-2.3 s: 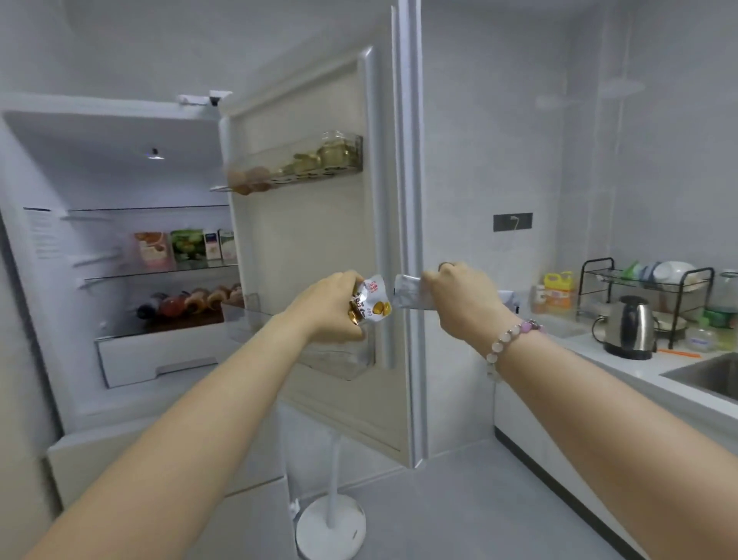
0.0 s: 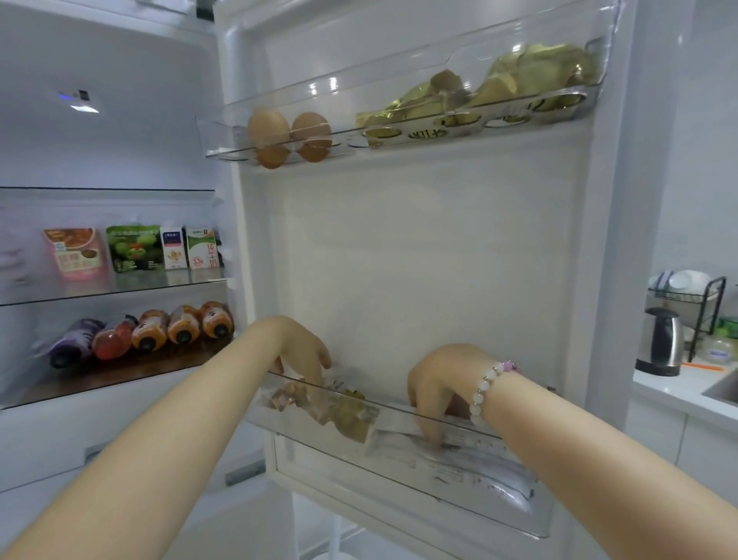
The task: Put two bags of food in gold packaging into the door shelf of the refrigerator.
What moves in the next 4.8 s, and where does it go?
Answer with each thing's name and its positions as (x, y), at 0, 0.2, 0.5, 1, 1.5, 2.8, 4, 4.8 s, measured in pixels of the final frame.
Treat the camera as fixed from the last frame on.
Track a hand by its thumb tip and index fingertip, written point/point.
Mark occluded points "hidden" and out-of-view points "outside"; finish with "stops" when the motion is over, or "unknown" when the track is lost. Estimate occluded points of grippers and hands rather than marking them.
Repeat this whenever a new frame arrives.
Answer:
long white packet: hidden (453, 446) (489, 455) stops

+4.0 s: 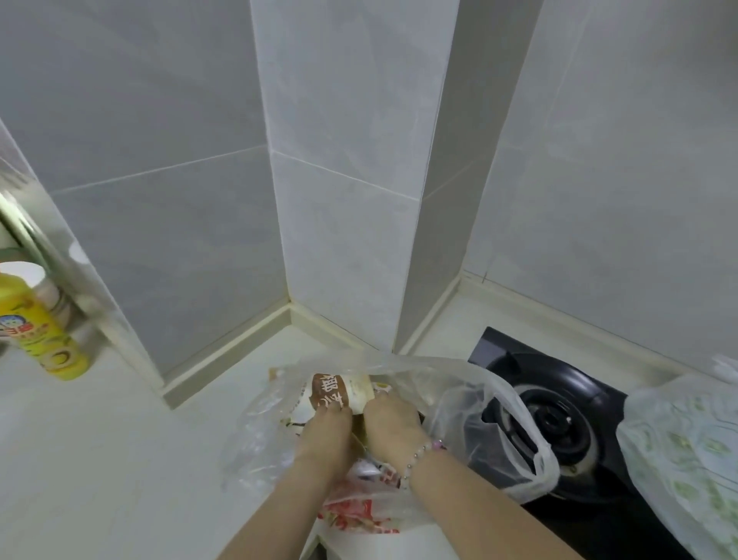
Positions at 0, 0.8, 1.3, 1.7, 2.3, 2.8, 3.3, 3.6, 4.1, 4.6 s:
gold snack pouch: (355, 434) (353, 441) (353, 441) (329, 430) (279, 358) (163, 336) outside hidden hidden hidden
gold snack pouch: hidden hidden hidden (349, 449) (345, 385) (244, 304) outside hidden hidden hidden
left hand: (353, 441)/(349, 415) (335, 431)/(340, 415) (336, 439)/(340, 419) (331, 425)/(329, 406) (295, 357)/(273, 355) (164, 368)/(131, 343) outside unknown
right hand: (381, 424)/(377, 407) (375, 427)/(355, 379) (375, 442)/(358, 396) (363, 440)/(347, 416) (350, 400)/(356, 394) (276, 295)/(251, 295) outside unknown

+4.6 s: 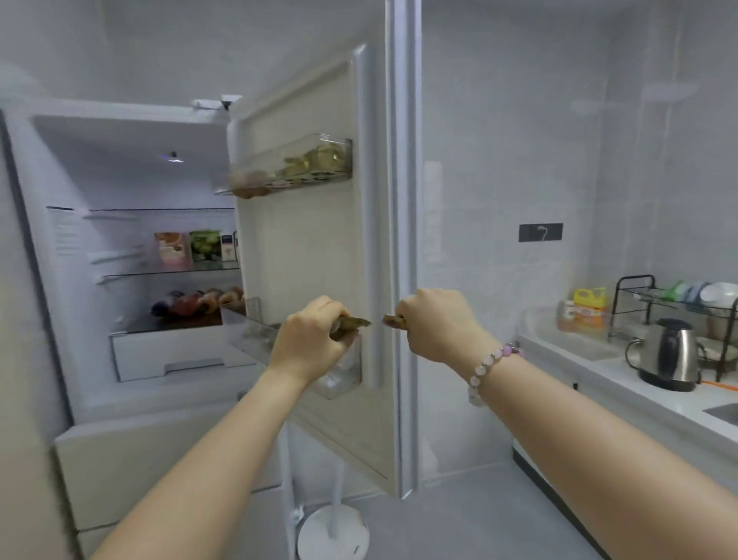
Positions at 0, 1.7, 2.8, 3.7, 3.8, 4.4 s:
gold snack pouch: (348, 324) (248, 307) (249, 333) (225, 325) (225, 325) hidden
gold snack pouch: (394, 321) (262, 318) (259, 337) (263, 337) (263, 337) hidden
left hand: (352, 335)/(343, 331) (272, 291)/(265, 297) (268, 316)/(264, 317) (268, 289)/(274, 280) (279, 288)/(286, 273) (373, 371)/(383, 339)
right hand: (419, 315)/(420, 323) (258, 313)/(264, 310) (270, 329)/(269, 327) (280, 303)/(287, 295) (286, 288)/(292, 276) (426, 387)/(444, 357)

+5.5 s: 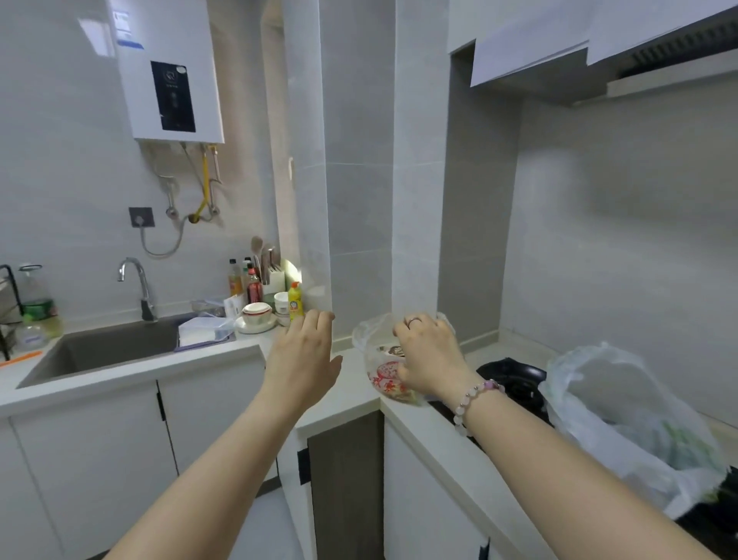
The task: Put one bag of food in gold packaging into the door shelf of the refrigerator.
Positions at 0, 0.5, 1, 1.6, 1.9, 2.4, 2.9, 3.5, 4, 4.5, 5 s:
long white packet: hidden hidden hidden hidden hidden (391, 357) (391, 357) (391, 357) (389, 349) (388, 340) (379, 299)
crinkled gold foil pack: hidden hidden hidden hidden hidden (394, 385) (390, 394) (403, 362) (406, 351) (398, 326) (405, 307)
left hand: (347, 341)/(334, 306) (395, 311)/(389, 286) (391, 307)/(387, 292) (402, 351)/(404, 345) (402, 374)/(400, 368) (392, 377)/(397, 374) (388, 367)/(387, 365) (392, 370)/(396, 368) (395, 378)/(401, 377) (388, 358)/(392, 346) (381, 312)/(380, 306)
right hand: (397, 355)/(395, 331) (429, 332)/(426, 313) (412, 318)/(412, 307) (405, 347)/(405, 338) (410, 368)/(409, 364) (399, 384)/(403, 378) (404, 393)/(402, 390) (403, 364)/(403, 357) (400, 353)/(403, 343) (391, 329)/(394, 317) (402, 310)/(404, 298)

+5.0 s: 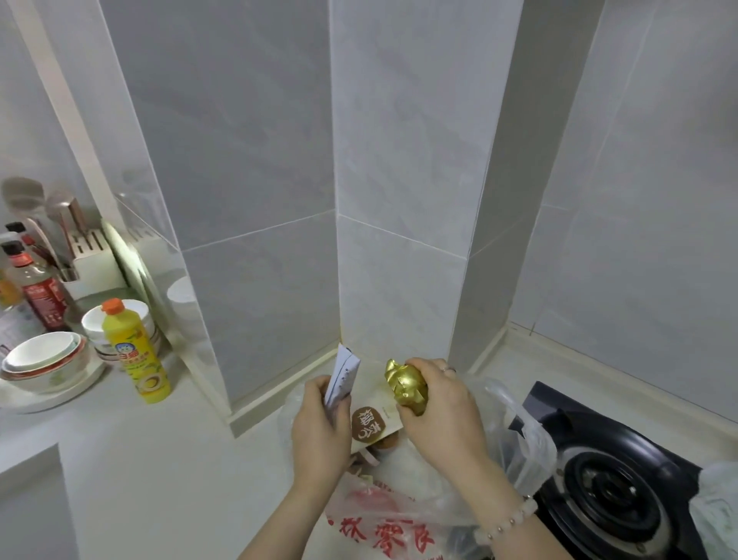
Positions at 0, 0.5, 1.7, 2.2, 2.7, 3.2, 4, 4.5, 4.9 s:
long white packet: (340, 379) (263, 382) hidden hidden hidden hidden hidden hidden hidden
crinkled gold foil pack: (407, 386) (347, 388) hidden hidden hidden hidden hidden hidden hidden
left hand: (345, 393)/(341, 382) (271, 399)/(267, 384) unknown
right hand: (400, 396)/(399, 358) (355, 400)/(337, 363) unknown

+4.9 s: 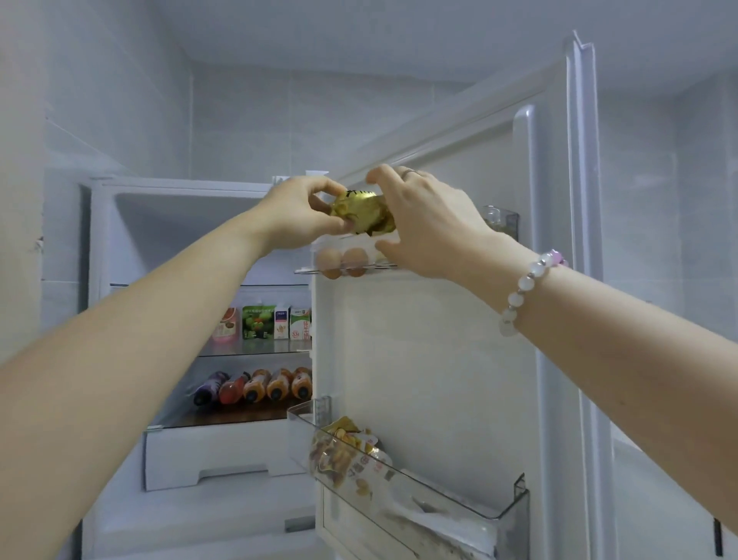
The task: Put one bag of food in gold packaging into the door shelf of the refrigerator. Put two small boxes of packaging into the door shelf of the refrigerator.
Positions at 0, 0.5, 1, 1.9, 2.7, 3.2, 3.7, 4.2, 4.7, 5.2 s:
crinkled gold foil pack: (364, 211) (383, 231) (374, 244) (421, 251) hidden hidden hidden hidden hidden hidden
left hand: (356, 227)/(355, 202) (367, 231)/(353, 239) (374, 250)/(358, 260) (419, 212)/(402, 204) outside unknown
right hand: (372, 237)/(370, 175) (430, 257)/(421, 218) (456, 295)/(455, 249) (482, 292)/(470, 230) unknown

